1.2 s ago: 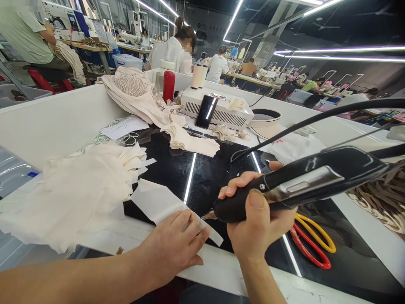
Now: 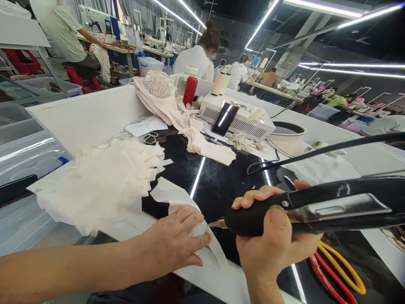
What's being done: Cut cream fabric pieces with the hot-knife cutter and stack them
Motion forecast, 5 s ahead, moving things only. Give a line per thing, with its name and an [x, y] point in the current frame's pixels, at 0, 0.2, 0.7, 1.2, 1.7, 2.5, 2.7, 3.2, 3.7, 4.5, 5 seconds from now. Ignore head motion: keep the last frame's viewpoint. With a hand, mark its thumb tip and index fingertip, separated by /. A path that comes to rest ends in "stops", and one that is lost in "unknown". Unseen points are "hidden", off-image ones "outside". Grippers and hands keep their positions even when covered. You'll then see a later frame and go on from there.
black hot-knife cutter: [320, 209] [313, 204] [337, 205] [370, 236] [398, 256] [391, 255] [393, 255] [391, 258] [388, 258] [352, 227] [339, 216]
cream fabric piece: [186, 207] [185, 206] [186, 212] [190, 204] [189, 212] [188, 219] [188, 217] [188, 216] [188, 216] stops
left hand: [199, 266]/[209, 235] [199, 265]/[208, 235] [197, 249]/[209, 238] [201, 213]/[200, 206] [204, 219]/[199, 211] [222, 256]/[222, 256] [218, 247]/[222, 247] [214, 244]/[219, 241] [212, 242]/[220, 241] [209, 243]/[218, 239] [209, 255]/[221, 243]
right hand: [267, 198]/[299, 184] [265, 193]/[294, 180] [279, 196]/[308, 180] [305, 218]/[336, 200] [315, 234]/[348, 218] [311, 236]/[344, 219] [311, 236]/[342, 217] [313, 237]/[343, 217] [314, 239]/[346, 219] [290, 211]/[320, 197] [288, 204]/[316, 190]

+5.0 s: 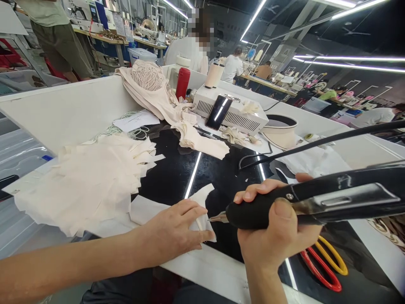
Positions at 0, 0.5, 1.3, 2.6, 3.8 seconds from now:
black hot-knife cutter: [320, 200] [324, 205] [315, 194] [304, 198] [290, 188]
cream fabric piece: [178, 212] [179, 214] [181, 217] [178, 229] [179, 229]
left hand: [201, 245]/[212, 234] [199, 242]/[209, 224] [196, 247]/[208, 228] [185, 197]/[201, 207] [181, 201]/[200, 214]
right hand: [273, 191]/[300, 177] [272, 194]/[299, 178] [265, 185]/[293, 172] [261, 187]/[288, 174] [256, 175]/[281, 166]

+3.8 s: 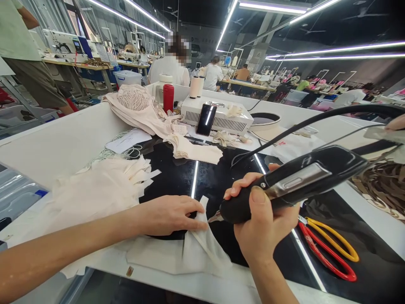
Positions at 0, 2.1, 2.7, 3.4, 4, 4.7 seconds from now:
black hot-knife cutter: [288, 186] hidden hidden [310, 150] stops
cream fabric piece: [187, 249] hidden [189, 197] [198, 152] stops

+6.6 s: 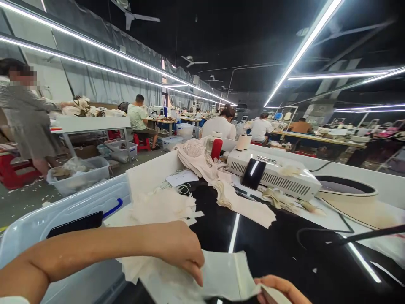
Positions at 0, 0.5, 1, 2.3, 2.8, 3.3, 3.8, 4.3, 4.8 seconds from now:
cream fabric piece: [229, 275] [231, 279] outside outside outside stops
left hand: [204, 283]/[189, 265] [243, 298]/[242, 303] outside outside outside outside outside stops

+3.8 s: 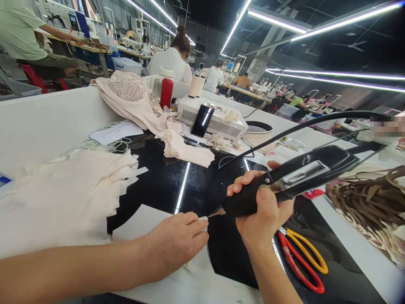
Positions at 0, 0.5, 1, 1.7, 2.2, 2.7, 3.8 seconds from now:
black hot-knife cutter: [292, 177] [291, 178] [286, 180] [286, 180] [296, 181] [320, 200] [306, 200]
cream fabric piece: [172, 238] [173, 238] [172, 238] [172, 239] [167, 236] [161, 210] [159, 208]
left hand: [194, 236]/[202, 240] [193, 236]/[202, 240] [193, 237]/[201, 240] [194, 235]/[201, 238] [190, 229]/[198, 231] [198, 229]/[205, 228] [199, 251]/[207, 238]
right hand: [258, 182]/[271, 168] [253, 182]/[268, 168] [251, 182]/[266, 169] [250, 183]/[265, 169] [258, 183]/[273, 169] [275, 202]/[289, 184] [268, 204]/[282, 185]

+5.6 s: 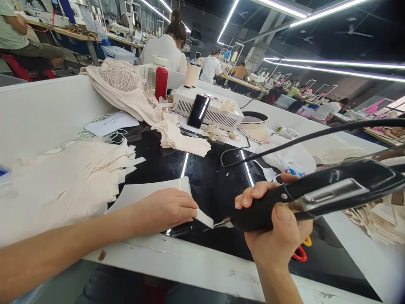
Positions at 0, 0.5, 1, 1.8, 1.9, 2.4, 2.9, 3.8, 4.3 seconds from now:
black hot-knife cutter: [315, 196] [312, 203] [313, 202] [316, 197] [309, 193] [295, 185] [295, 184] [314, 199] [302, 196]
left hand: [194, 218]/[197, 219] [192, 210]/[198, 216] [191, 212]/[192, 221] [195, 222]/[194, 223] [194, 223]/[193, 225] [199, 225]/[195, 227] [196, 222]/[195, 226] stops
right hand: [271, 196]/[283, 177] [274, 203]/[284, 181] [277, 204]/[284, 181] [279, 200]/[289, 178] [274, 193]/[286, 173] [257, 189]/[272, 169] [258, 187]/[272, 170] [278, 198]/[290, 177] [259, 198]/[274, 178]

